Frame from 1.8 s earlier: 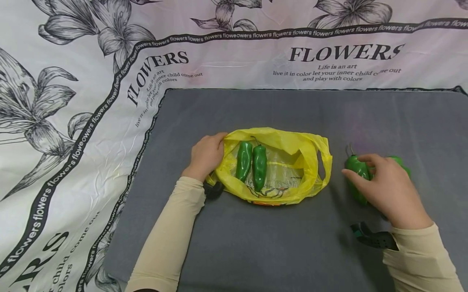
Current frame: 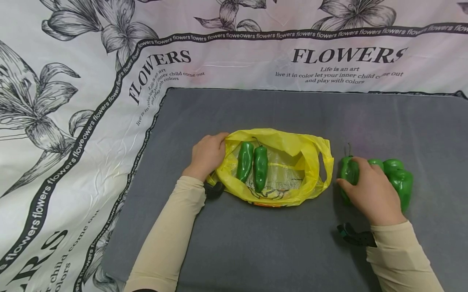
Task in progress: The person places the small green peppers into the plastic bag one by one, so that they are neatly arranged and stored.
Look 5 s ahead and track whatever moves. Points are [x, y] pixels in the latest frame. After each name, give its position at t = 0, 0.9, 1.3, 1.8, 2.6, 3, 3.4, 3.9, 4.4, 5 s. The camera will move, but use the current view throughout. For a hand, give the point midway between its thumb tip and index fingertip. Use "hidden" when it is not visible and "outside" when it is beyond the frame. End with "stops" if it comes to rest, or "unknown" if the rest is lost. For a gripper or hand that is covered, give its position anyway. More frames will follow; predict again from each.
green pepper with long stem: [350, 178] [350, 175] [352, 171] [351, 165] [334, 157] [317, 157] [299, 157] [288, 159] [280, 165] [278, 170]
right hand: [347, 169] [348, 167] [350, 162] [348, 157] [334, 148] [316, 148] [299, 148] [288, 151] [279, 157] [278, 162]

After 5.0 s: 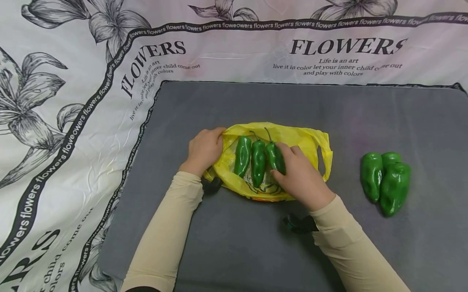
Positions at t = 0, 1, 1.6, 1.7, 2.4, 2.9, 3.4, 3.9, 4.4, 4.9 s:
right hand: [277, 157] [276, 156] [275, 154] [275, 154] [278, 157] [280, 160] [289, 156] [296, 157] [308, 159] [325, 160]

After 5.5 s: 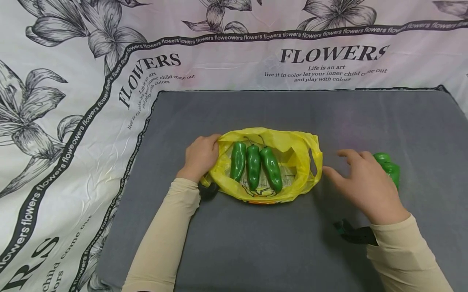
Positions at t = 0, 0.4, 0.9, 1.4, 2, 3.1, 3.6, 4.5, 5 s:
large wide green pepper: [390, 178] [390, 178] [390, 178] [390, 178] [390, 178] [386, 188] [383, 187] [364, 182] [357, 176]
right hand: [332, 161] [350, 160] [368, 162] [383, 162] [390, 167] [388, 168] [383, 166] [362, 163] [353, 158]

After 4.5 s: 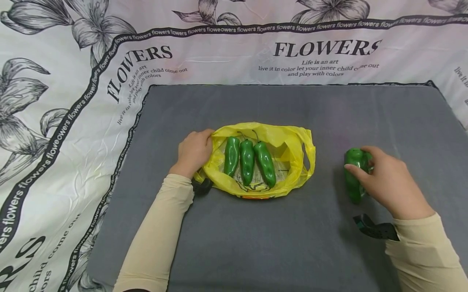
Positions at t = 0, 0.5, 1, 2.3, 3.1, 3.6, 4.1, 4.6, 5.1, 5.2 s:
large wide green pepper: [357, 176] [350, 171] [339, 165] [314, 159] [284, 159] [269, 159] [261, 163] [260, 164] stops
right hand: [354, 157] [345, 153] [335, 146] [311, 141] [281, 140] [268, 141] [259, 146] [258, 149] stops

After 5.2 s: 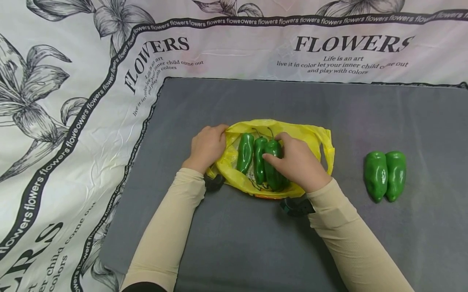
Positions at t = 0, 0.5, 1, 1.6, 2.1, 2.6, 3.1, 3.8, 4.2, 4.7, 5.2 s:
right hand: [272, 149] [272, 148] [274, 148] [278, 145] [287, 143] [291, 143] [305, 144] [322, 147] [335, 149] [350, 151] [360, 157]

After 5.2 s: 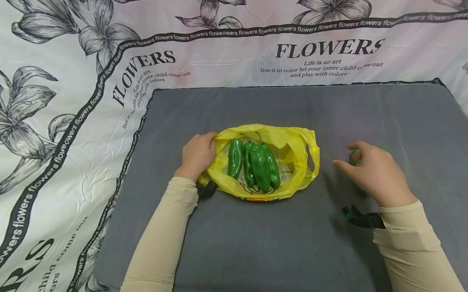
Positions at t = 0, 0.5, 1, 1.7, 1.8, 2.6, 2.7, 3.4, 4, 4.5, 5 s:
small stemless green pepper: [358, 162] [358, 162] [358, 162] [352, 168] [351, 168] [349, 166] [348, 165] [348, 159] [344, 151] [334, 146] [317, 140]
right hand: [342, 154] [355, 157] [358, 159] [352, 160] [352, 160] [349, 158] [348, 157] [348, 150] [345, 140] [335, 134] [319, 128]

